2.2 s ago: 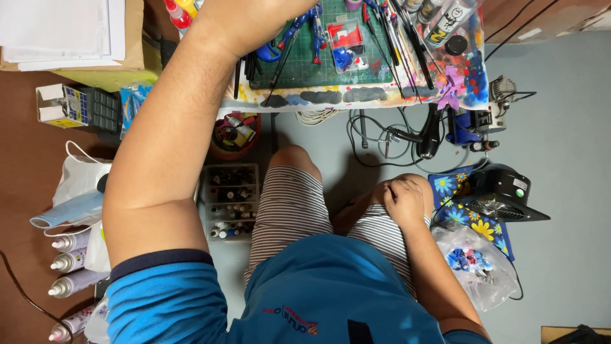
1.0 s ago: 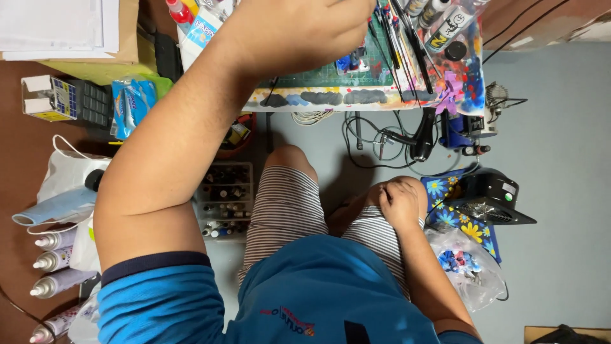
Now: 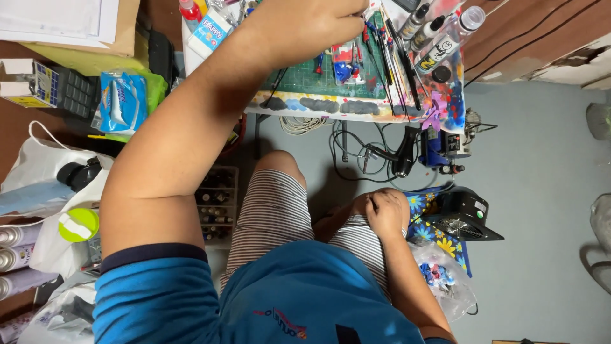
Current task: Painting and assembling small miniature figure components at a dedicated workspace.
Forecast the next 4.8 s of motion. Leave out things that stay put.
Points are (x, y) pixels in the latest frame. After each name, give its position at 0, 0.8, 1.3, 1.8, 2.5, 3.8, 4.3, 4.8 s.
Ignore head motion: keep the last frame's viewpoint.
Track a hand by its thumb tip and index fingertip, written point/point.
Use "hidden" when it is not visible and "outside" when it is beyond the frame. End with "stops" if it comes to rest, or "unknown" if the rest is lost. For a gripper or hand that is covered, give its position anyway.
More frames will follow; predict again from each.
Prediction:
thin black clip stick with a small red and blue figure part: hidden (367, 123) (369, 128) (361, 116) (345, 95) (333, 79) (324, 79) (325, 82)
left hand: (339, 20)/(340, 25) (374, 91)/(363, 100) (375, 99)/(366, 105) (362, 93)/(363, 104) (348, 74)/(345, 89) (331, 57)/(333, 69) (321, 55)/(326, 63) (323, 57)/(325, 68)
right hand: (369, 200)/(372, 204) (381, 120)/(375, 118) (369, 114)/(365, 118) (363, 111)/(362, 119) (367, 121)/(357, 127) (326, 189)/(327, 194) stops

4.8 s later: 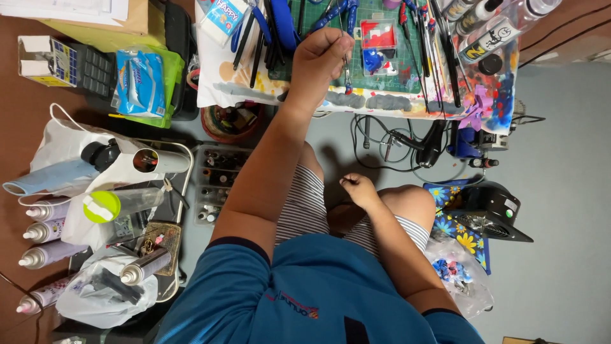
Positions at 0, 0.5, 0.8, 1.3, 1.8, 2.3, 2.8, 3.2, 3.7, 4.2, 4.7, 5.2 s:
thin black clip stick with a small red and blue figure part: (347, 70) (347, 70) (346, 70) (346, 70) (346, 71) (345, 67) (356, 38) (351, 56) (350, 64) (363, 76) (362, 78) (369, 92)
left hand: (346, 41)/(348, 53) (346, 41)/(349, 52) (346, 41)/(348, 52) (344, 40)/(349, 51) (344, 42)/(349, 51) (345, 39)/(342, 54) (367, 39)/(365, 43) (360, 56)/(360, 61) (355, 54)/(357, 60) (363, 62)/(353, 75) (355, 58)/(358, 74) (353, 92)/(346, 96)
right hand: (341, 180)/(342, 184) (341, 180)/(342, 184) (341, 180)/(341, 184) (340, 180)/(341, 183) (338, 183)/(338, 185) (316, 225)/(313, 220) (324, 198)/(327, 199) (322, 166)/(324, 167) (337, 170)/(341, 164) (372, 233)/(388, 208) (361, 222)/(385, 194) (366, 211)/(397, 187)

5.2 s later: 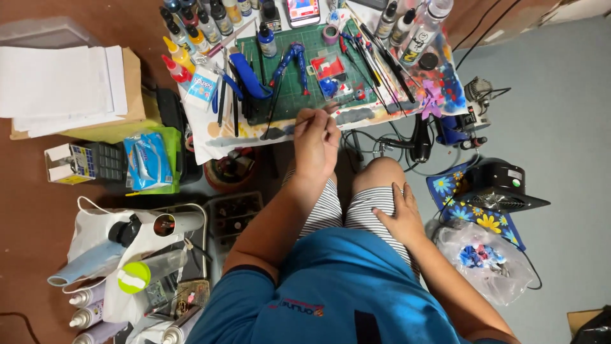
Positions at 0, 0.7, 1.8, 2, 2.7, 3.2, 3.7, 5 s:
thin black clip stick with a small red and blue figure part: (334, 107) (371, 146) (385, 139) (383, 138) (384, 136) (385, 139) (380, 142) (379, 144)
left hand: (321, 111)/(316, 116) (357, 157)/(349, 161) (288, 148)/(287, 159) (288, 147)/(287, 161) (293, 140)/(292, 153) (288, 144)/(285, 157) (305, 161)/(296, 154) (333, 193)/(327, 181)
right hand: (372, 212)/(394, 183) (372, 149)/(364, 140) (387, 139)/(375, 140) (385, 137)/(374, 139) (385, 133)/(373, 135) (387, 136)/(373, 136) (383, 139)/(370, 139) (377, 144)/(368, 143)

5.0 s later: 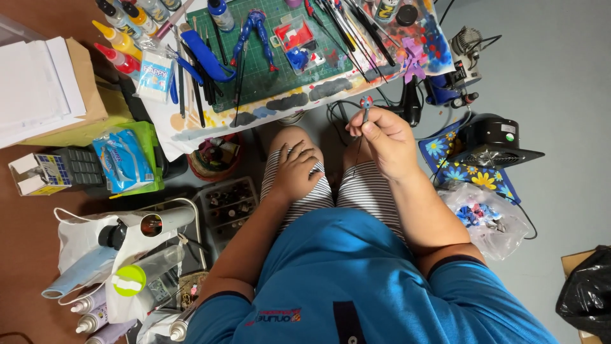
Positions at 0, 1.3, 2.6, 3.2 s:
thin black clip stick with a small red and blue figure part: (364, 122) (350, 123) (284, 74) (281, 73)
left hand: (324, 175)/(316, 163) (328, 156)/(331, 146) (288, 89)/(287, 89) (285, 87)/(284, 90)
right hand: (362, 123)/(352, 122) (349, 123)/(343, 121) outside outside

